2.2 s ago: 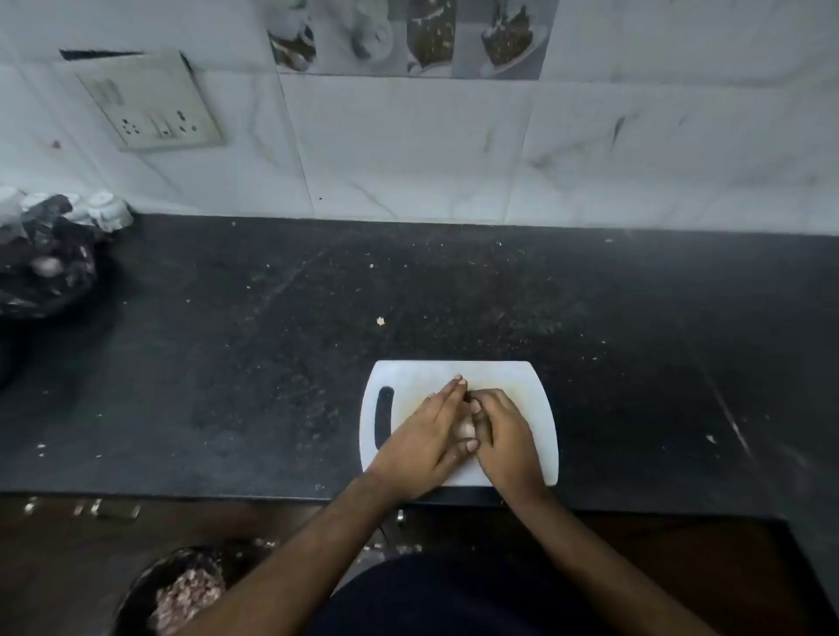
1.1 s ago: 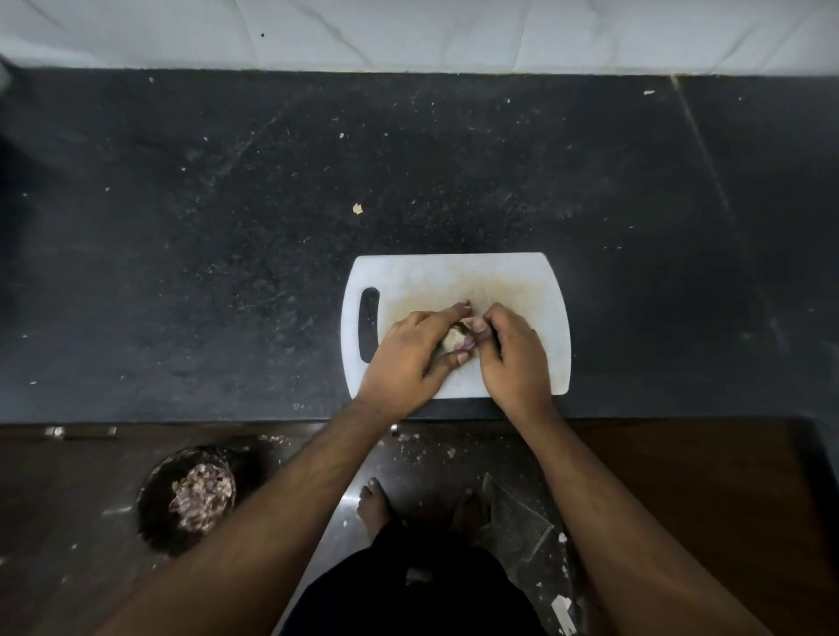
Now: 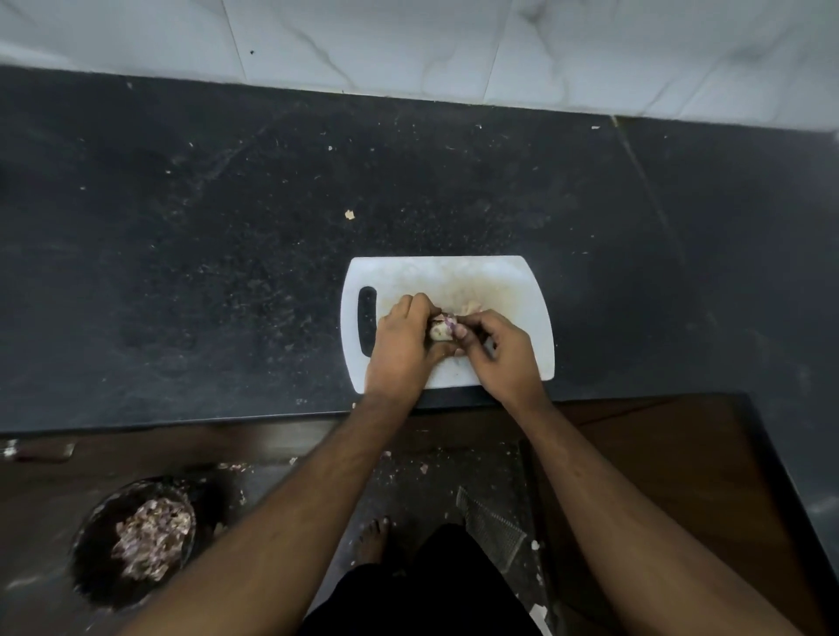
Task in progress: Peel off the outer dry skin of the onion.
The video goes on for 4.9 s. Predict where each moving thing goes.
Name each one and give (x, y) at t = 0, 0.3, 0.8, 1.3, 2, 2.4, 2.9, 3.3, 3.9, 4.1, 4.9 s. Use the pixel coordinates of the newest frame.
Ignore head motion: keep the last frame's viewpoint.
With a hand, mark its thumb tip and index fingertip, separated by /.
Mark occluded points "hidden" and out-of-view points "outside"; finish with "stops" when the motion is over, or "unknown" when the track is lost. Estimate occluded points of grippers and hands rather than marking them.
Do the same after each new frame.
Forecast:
left hand: (459, 346)/(435, 322) (457, 343)/(432, 320) (455, 341)/(435, 321) (460, 338)/(439, 315) (452, 339)/(448, 302) (461, 340)/(444, 312) (476, 346)/(445, 330) (471, 349)/(436, 342) (467, 353)/(453, 320) (467, 353)/(451, 320) (443, 330)/(443, 303)
right hand: (458, 327)/(459, 326) (460, 332)/(458, 324) (466, 328)/(468, 323) (478, 315)/(476, 295) (451, 337)/(461, 322) (466, 322)/(468, 321) (477, 321)/(470, 321) (494, 316)/(486, 315) (465, 327)/(467, 319) stops

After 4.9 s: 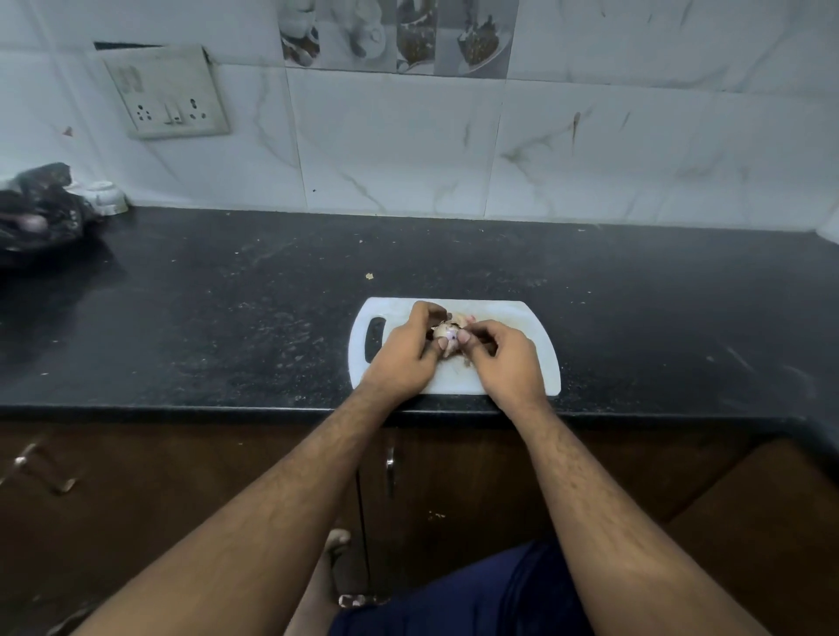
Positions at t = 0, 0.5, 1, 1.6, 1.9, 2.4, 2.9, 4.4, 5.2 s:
left hand: (441, 340)/(441, 316) (456, 348)/(451, 320) (458, 351)/(452, 325) (455, 353)/(451, 329) (458, 349)/(450, 319) (459, 356)/(445, 340) (464, 347)/(450, 341) (459, 343)/(455, 325) (450, 340)/(446, 323)

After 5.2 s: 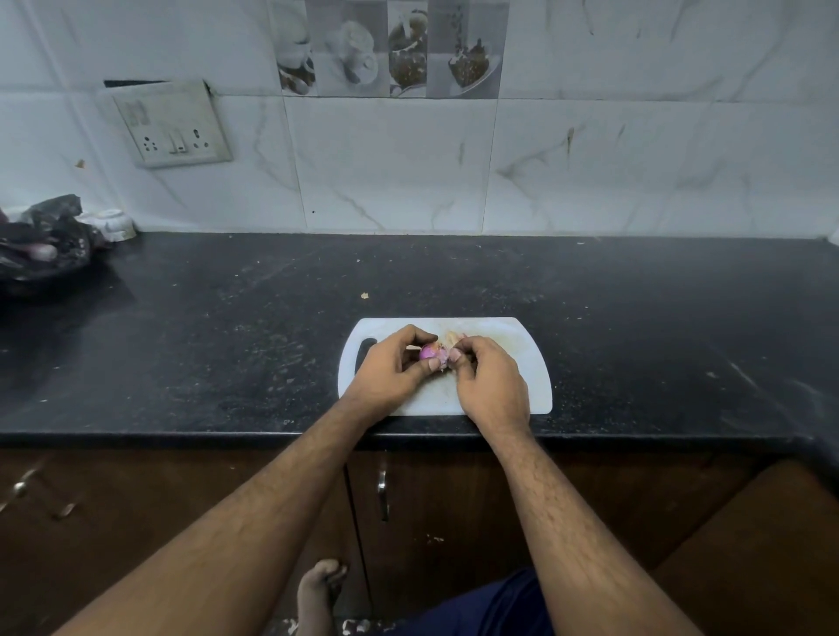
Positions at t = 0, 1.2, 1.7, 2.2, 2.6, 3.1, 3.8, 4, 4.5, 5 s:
right hand: (460, 350)/(458, 347) (472, 336)/(466, 337) (451, 352)/(450, 345) (453, 353)/(453, 348) (467, 353)/(467, 350) (447, 351)/(450, 344) (448, 355)/(447, 345) (450, 354)/(447, 343) (447, 355)/(448, 346) (462, 354)/(459, 353)

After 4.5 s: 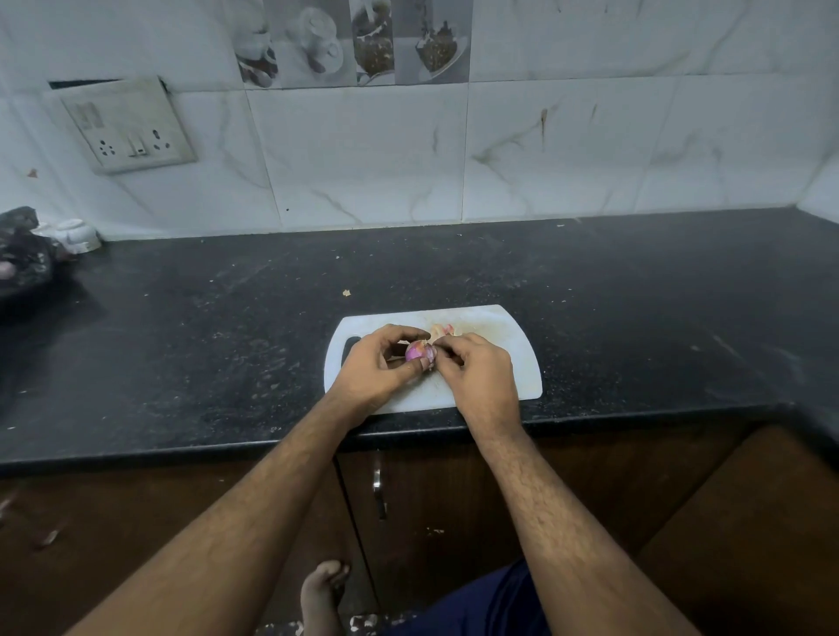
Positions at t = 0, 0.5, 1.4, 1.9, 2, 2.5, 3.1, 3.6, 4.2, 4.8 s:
left hand: (433, 357)/(428, 336) (427, 365)/(421, 343) (423, 374)/(417, 348) (417, 361)/(418, 339) (420, 361)/(420, 341) (409, 370)/(412, 347) (411, 377)/(416, 351) (407, 374)/(416, 344) (423, 371)/(411, 348) (420, 387)/(407, 356)
right hand: (434, 347)/(434, 339) (449, 346)/(446, 345) (450, 352)/(444, 333) (452, 343)/(443, 321) (435, 337)/(436, 326) (428, 351)/(420, 344) (430, 352)/(431, 364) (439, 340)/(435, 320) (426, 353)/(424, 350) (440, 351)/(440, 362)

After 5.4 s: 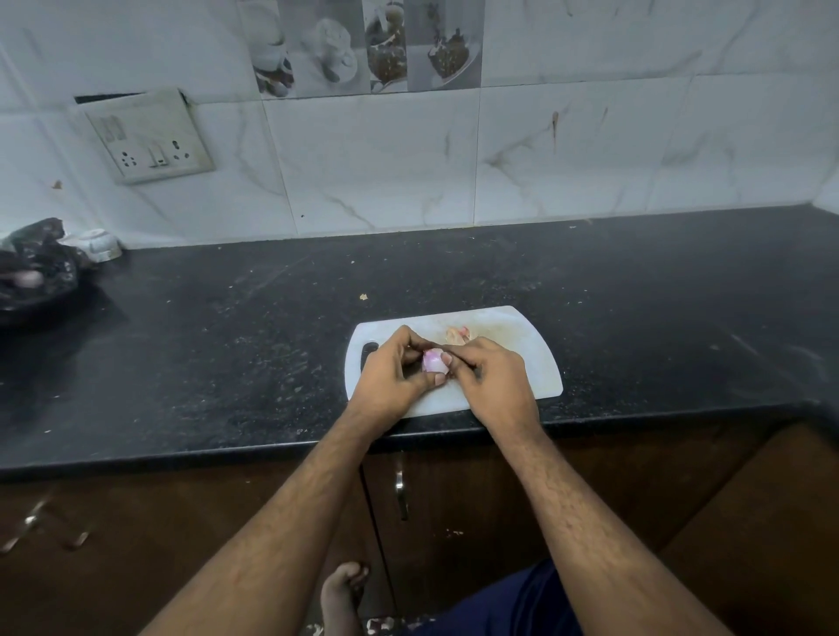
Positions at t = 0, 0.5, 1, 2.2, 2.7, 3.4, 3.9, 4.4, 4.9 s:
left hand: (445, 378)/(430, 355) (443, 379)/(424, 342) (447, 380)/(426, 346) (438, 372)/(423, 350) (434, 370)/(441, 342) (433, 372)/(437, 341) (448, 367)/(432, 350) (445, 372)/(427, 338) (440, 368)/(434, 347)
right hand: (447, 355)/(442, 342) (448, 355)/(448, 348) (458, 349)/(456, 351) (490, 343)/(483, 333) (445, 344)/(451, 347) (472, 341)/(461, 344) (452, 348)/(445, 350) (470, 345)/(461, 328) (452, 349)/(447, 344)

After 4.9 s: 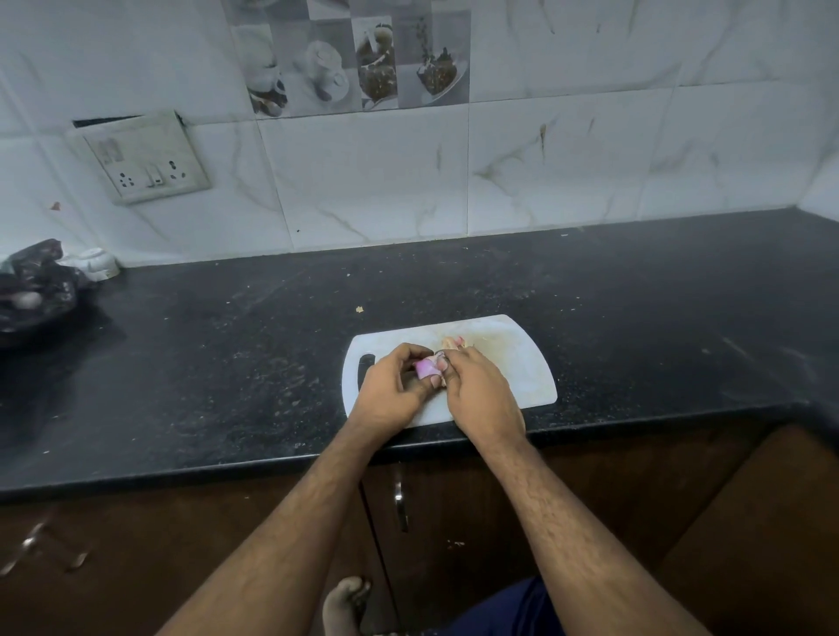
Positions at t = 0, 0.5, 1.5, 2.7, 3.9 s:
right hand: (447, 360)/(442, 354) (450, 354)/(444, 341) (456, 365)/(453, 350) (449, 358)/(443, 329) (471, 357)/(464, 352)

